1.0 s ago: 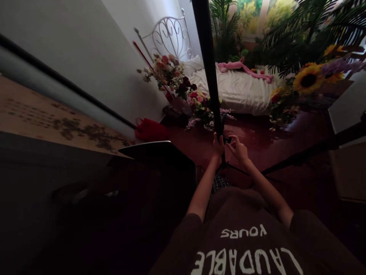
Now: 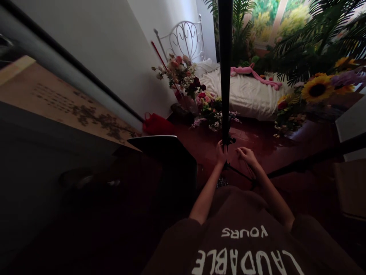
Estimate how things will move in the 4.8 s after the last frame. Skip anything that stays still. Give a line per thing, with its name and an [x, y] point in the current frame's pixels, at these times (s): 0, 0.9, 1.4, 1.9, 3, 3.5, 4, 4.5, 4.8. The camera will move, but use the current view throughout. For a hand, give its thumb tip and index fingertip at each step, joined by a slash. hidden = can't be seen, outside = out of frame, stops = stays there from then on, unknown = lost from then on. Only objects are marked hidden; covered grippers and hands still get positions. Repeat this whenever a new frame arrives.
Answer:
black light stand: [317, 158] [350, 141] [347, 142] [343, 143] [358, 141] [357, 138] [339, 145] [338, 145] [334, 146]
left hand: [224, 145]/[223, 142] [313, 164]/[312, 160] [312, 164]/[310, 161] [312, 165]/[310, 161] [315, 166]/[312, 160] [313, 165]/[311, 159] [310, 169]/[308, 151] [310, 163]/[307, 159] [308, 163]/[305, 160]
right hand: [237, 149]/[235, 151] [329, 183]/[317, 179] [318, 171]/[311, 170] [316, 173]/[313, 174] [352, 136]/outside [351, 130]/outside [310, 148]/[310, 144] [316, 174]/[316, 166] [317, 177]/[320, 172]

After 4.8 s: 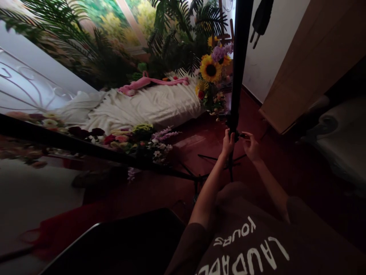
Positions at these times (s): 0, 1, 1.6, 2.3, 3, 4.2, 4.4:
black light stand: [126, 160] [126, 160] [126, 160] [106, 150] [112, 150] [98, 153] [95, 153]
black light stand: [234, 110] [235, 127] stops
left hand: [234, 132]/[233, 130] [221, 149]/[224, 151] [143, 169]/[148, 163] [154, 164]/[155, 161] [155, 164]/[155, 162] [155, 167]/[155, 162] [155, 167]/[155, 162]
right hand: [242, 138]/[242, 133] [236, 147]/[234, 148] [192, 155]/[190, 156] [168, 159]/[171, 168] [169, 164]/[171, 162] [77, 171]/[107, 163] [65, 172]/[98, 163]

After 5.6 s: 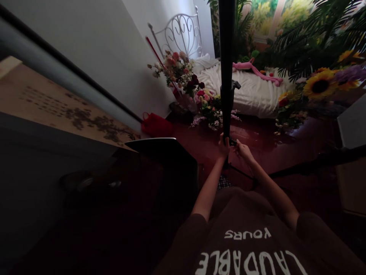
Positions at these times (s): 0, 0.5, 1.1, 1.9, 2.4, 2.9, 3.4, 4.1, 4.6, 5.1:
black light stand: [317, 163] [317, 163] [317, 163] [340, 150] [335, 151] [337, 151] [335, 151] [346, 149] [358, 147] [351, 149]
left hand: [227, 136]/[225, 133] [227, 136]/[226, 133] [228, 142]/[226, 139] [312, 165]/[311, 161] [315, 167]/[312, 163] stops
right hand: [237, 139]/[235, 148] [234, 143]/[241, 145] [249, 155]/[252, 156] [317, 180]/[312, 181] [321, 173]/[308, 176] [320, 176]/[314, 177] [336, 178]/[332, 172] unknown

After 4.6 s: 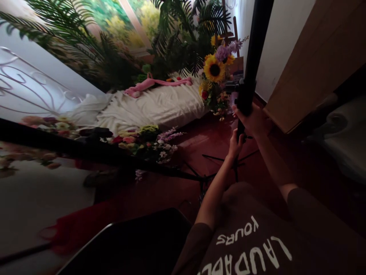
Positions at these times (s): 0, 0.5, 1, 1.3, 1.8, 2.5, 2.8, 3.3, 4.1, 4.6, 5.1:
black light stand: [126, 161] [126, 161] [126, 161] [126, 161] [126, 161] [126, 161] [126, 161] [123, 152] [123, 153] [119, 153] [106, 156]
black light stand: [244, 107] [244, 109] [244, 111] [243, 111] [244, 111] [241, 129] stops
left hand: [243, 134]/[241, 130] [243, 134]/[241, 130] [243, 134]/[241, 130] [244, 134]/[241, 130] [243, 134]/[241, 130] [215, 153]/[218, 153] [167, 176]/[171, 174] [163, 170]/[166, 165] [165, 168]/[164, 164] [163, 170]/[164, 166] [141, 163]/[147, 159]
right hand: [234, 108]/[237, 108] [248, 138]/[249, 133] [248, 136]/[251, 137] [249, 136]/[252, 144] [248, 130]/[252, 142] [246, 137]/[244, 139] [223, 140]/[216, 140] [178, 162]/[177, 171] [178, 170]/[180, 169] [181, 170]/[182, 169] [177, 171]/[176, 163]

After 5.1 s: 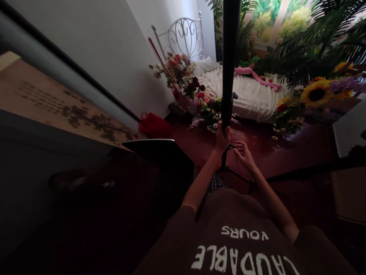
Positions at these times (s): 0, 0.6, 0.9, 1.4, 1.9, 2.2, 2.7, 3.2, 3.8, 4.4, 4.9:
black light stand: [227, 110] [226, 110] [226, 110] [226, 113] [226, 115] [226, 122] stops
black light stand: [317, 168] [317, 168] [317, 168] [317, 168] [317, 168] [317, 168] [336, 159] [339, 158] [337, 159] [341, 157] [349, 157]
left hand: [226, 127]/[227, 126] [227, 141]/[226, 138] [227, 142]/[226, 138] [226, 142]/[225, 137] [225, 144]/[224, 142] [230, 155]/[225, 153] [295, 174]/[295, 166] [310, 175]/[310, 167] [311, 174]/[311, 169] stops
right hand: [234, 150]/[236, 144] [234, 147]/[234, 146] [235, 145]/[235, 143] [231, 149]/[233, 145] [233, 150]/[233, 148] [251, 165]/[249, 165] [302, 189]/[299, 186] [321, 187]/[308, 183] [318, 184]/[310, 182] [310, 173]/[318, 167] [339, 149]/[346, 146]

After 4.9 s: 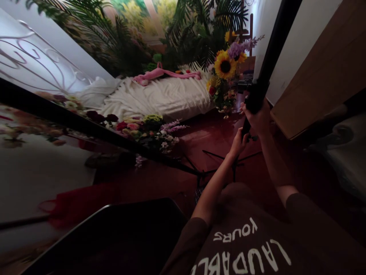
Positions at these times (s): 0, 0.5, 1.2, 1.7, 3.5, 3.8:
black light stand: [253, 107] [253, 108] [251, 114] [251, 112] [246, 127] [246, 127]
left hand: [248, 134]/[247, 129] [248, 134]/[245, 125] [247, 134]/[245, 130] [248, 134]/[245, 129] [165, 158]/[163, 154] [164, 157]/[163, 154]

